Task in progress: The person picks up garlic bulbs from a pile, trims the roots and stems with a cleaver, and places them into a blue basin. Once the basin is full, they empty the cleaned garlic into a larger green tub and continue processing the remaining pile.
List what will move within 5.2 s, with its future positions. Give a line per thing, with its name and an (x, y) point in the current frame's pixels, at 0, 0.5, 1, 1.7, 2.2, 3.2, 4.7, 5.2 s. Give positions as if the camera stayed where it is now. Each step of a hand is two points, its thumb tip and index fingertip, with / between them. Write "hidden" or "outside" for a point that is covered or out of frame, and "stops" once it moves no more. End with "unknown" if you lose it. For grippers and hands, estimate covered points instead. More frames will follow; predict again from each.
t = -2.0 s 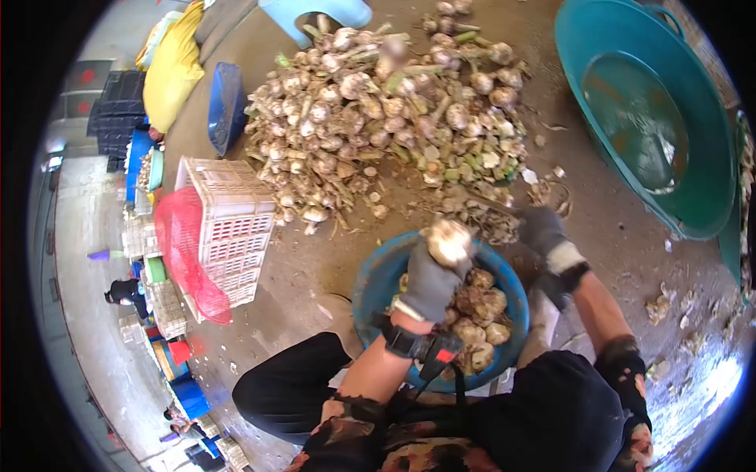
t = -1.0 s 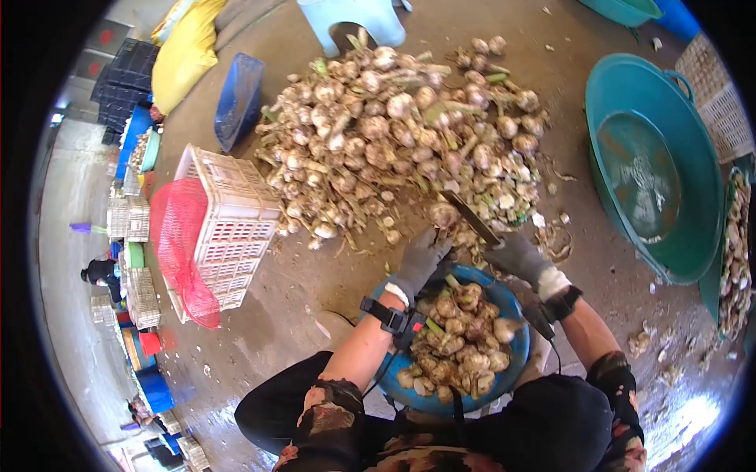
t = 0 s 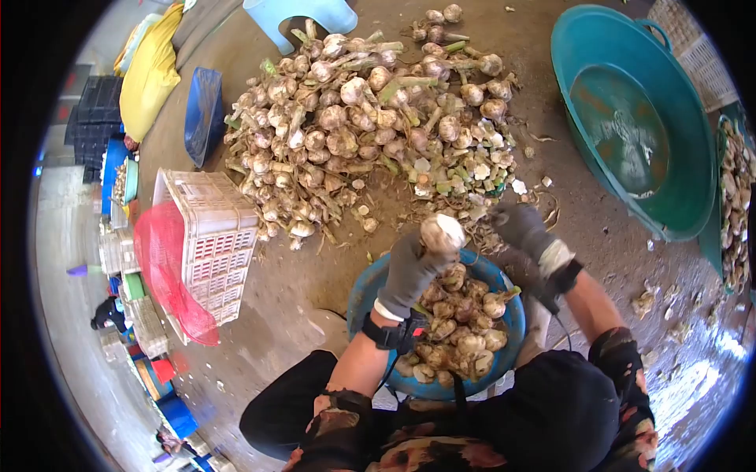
metal cleaver: (482, 215) (494, 152) (503, 213) (493, 190) (447, 223) (490, 176) (440, 242) (446, 239)
garlic bulb: (442, 234) (478, 214) (446, 261) hidden hidden hidden hidden hidden
garlic bulb: hidden hidden hidden (472, 185) (444, 207) (485, 236) (449, 290) hidden
garlic bulb: hidden hidden hidden hidden hidden hidden (418, 220) (439, 224)
left hand: (446, 244)/(447, 233) (452, 208)/(469, 208) (452, 257)/(449, 237) (451, 211)/(449, 207) (455, 230)/(451, 217) (482, 219)/(488, 215) (434, 228)/(428, 219) (436, 235)/(437, 225)
right hand: (495, 221)/(494, 213) (483, 205)/(480, 197) (526, 238)/(525, 233) (502, 229)/(506, 233) (486, 236)/(487, 227) (492, 224)/(489, 211) (481, 248)/(479, 232) (481, 244)/(485, 231)

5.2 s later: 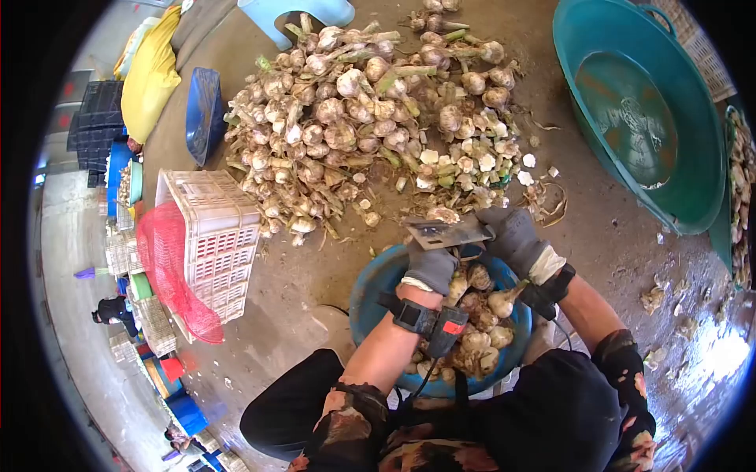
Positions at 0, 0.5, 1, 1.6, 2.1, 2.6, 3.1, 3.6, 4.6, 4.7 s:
metal cleaver: (449, 232) (500, 208) (467, 194) (482, 170) (500, 141) (485, 175) (474, 199) (467, 209) (448, 234) (431, 238)
garlic bulb: (442, 217) (452, 289) (452, 289) (452, 289) (452, 289) (452, 289) hidden hidden hidden hidden
garlic bulb: hidden (398, 143) (437, 186) (443, 221) (476, 208) (435, 221) (444, 237) (452, 294) hidden hidden
large pale garlic bulb: (351, 83) (351, 83) (351, 83) (351, 83) (351, 83) (351, 83) (351, 83) (353, 78) (426, 208) (432, 209)
left hand: (438, 228)/(439, 218) (417, 155)/(408, 170) (448, 203)/(440, 188) (471, 242)/(456, 213) (459, 206)/(454, 190) (430, 208)/(439, 199) (443, 232)/(452, 223) (355, 103)/(365, 65) (419, 211)/(437, 201) (441, 221)/(440, 208)
right hand: (486, 238)/(489, 224) (514, 241)/(519, 234) (490, 225)/(493, 216) (519, 216)/(517, 214) (491, 194)/(488, 193) (526, 218)/(526, 214) (512, 219)/(512, 215) (521, 233)/(525, 221) (484, 236)/(490, 225) (470, 239)/(476, 228)

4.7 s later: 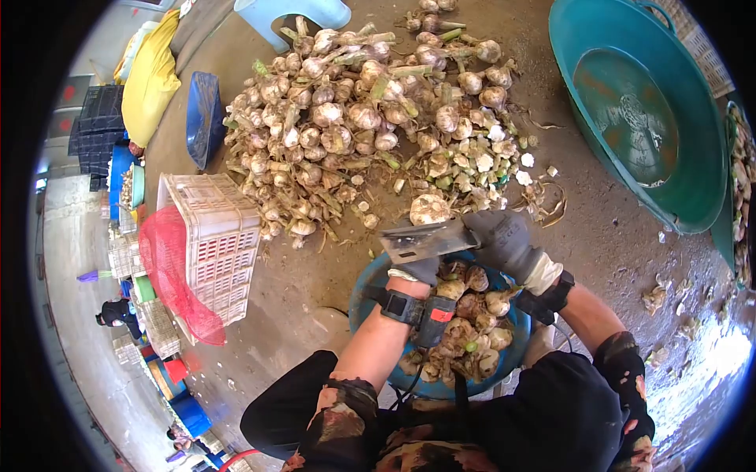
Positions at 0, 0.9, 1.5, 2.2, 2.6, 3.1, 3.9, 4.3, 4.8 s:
metal cleaver: (428, 241) (495, 200) (463, 199) (449, 212) (439, 221) (466, 210) (496, 199) (498, 203) (468, 209)
large pale garlic bulb: (430, 210) (457, 319) stops
large garlic bulb: (327, 114) (318, 115) (402, 198) (418, 225) (436, 210) (489, 216) (413, 326) hidden hidden
garlic bulb: (335, 139) (335, 139) (335, 139) (335, 139) (335, 139) (335, 139) (335, 139) (341, 150) (391, 228)
left hand: (438, 223)/(437, 210) (351, 138)/(346, 134) (429, 212)/(422, 204) (442, 241)/(434, 222) (451, 239)/(445, 224) (467, 226)/(461, 192) (375, 199)/(361, 177) (350, 159)/(331, 139) (381, 213)/(387, 207)
right hand: (467, 241)/(472, 230) (515, 231)/(517, 220) (476, 222)/(479, 214) (512, 212)/(512, 207) (476, 226)/(479, 220) (529, 193)/(505, 188) (511, 229)/(515, 227) (515, 234)/(518, 228) (484, 224)/(485, 211)

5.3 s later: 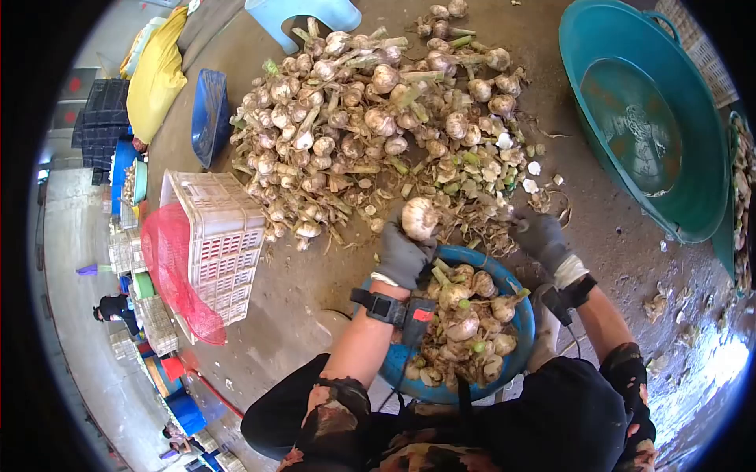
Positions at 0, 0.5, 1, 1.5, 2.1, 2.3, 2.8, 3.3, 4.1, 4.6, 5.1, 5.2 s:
metal cleaver: (502, 216) (441, 234) (515, 215) (473, 203) (439, 242) (444, 238) (529, 203) (523, 218) (453, 234) (528, 218) (524, 217) (516, 215)
garlic bulb: (419, 217) (437, 210) (436, 344) hidden hidden hidden hidden hidden hidden hidden hidden hidden
garlic bulb: (396, 145) (396, 145) (396, 146) (444, 237) (431, 210) (440, 212) (442, 329) hidden hidden hidden hidden hidden
garlic bulb: hidden hidden hidden (412, 155) (412, 155) (412, 155) (412, 155) (429, 188) (449, 211) (440, 332) hidden hidden
garlic bulb: hidden hidden hidden hidden hidden hidden hidden hidden hidden hidden (416, 147) (429, 168)
long-stemmed garlic bulb: (385, 78) (385, 78) (385, 78) (385, 78) (385, 78) (385, 78) (385, 78) (385, 78) (385, 78) (385, 78) (397, 101) (410, 126)
left hand: (407, 209)/(421, 204) (413, 218)/(436, 210) (413, 157)/(395, 140) (452, 224)/(442, 210) (408, 214)/(429, 203) (404, 223)/(427, 214) (438, 251)/(440, 232) (438, 174)/(432, 175) (447, 215)/(458, 212) (446, 235)/(433, 229) (410, 155)/(396, 140) (420, 173)/(411, 152)
right hand: (512, 231)/(514, 224) (476, 231)/(478, 221) (526, 233)/(531, 225) (503, 226)/(504, 217) (482, 241)/(482, 231) (483, 238)/(482, 225) (542, 225)/(544, 220) (527, 233)/(530, 226) (490, 239)/(492, 229) (538, 242)/(542, 236) (533, 240)/(537, 232) (523, 237)/(527, 227)

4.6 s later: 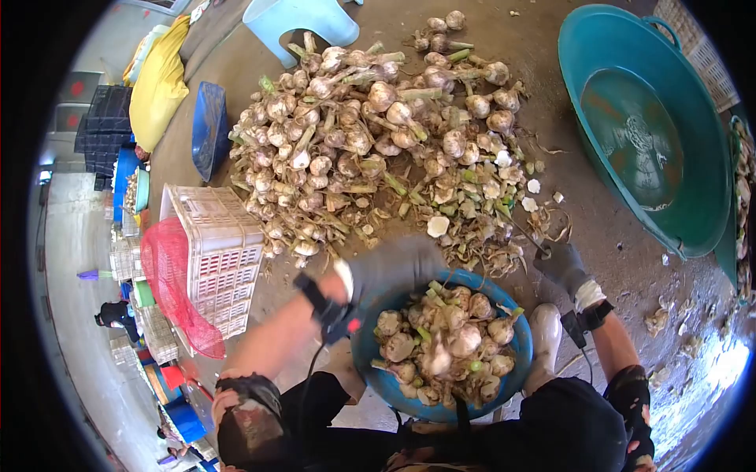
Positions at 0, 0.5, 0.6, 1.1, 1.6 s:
metal cleaver: (527, 237) (523, 237) (514, 236) (519, 230) (476, 233)
garlic bulb: hidden (413, 167) (426, 188) (427, 203) (435, 275)
long-stemmed garlic bulb: (382, 96) (393, 119) (406, 145) (411, 167) (411, 167)
left hand: (441, 261)/(429, 254) (407, 175)/(393, 159) (417, 194)/(408, 172) (428, 193)/(432, 200) (436, 261)/(441, 250)
right hand: (537, 262)/(541, 256) (532, 260)/(536, 252) (522, 258)/(526, 247) (529, 261)/(533, 250) (500, 245)/(499, 238)

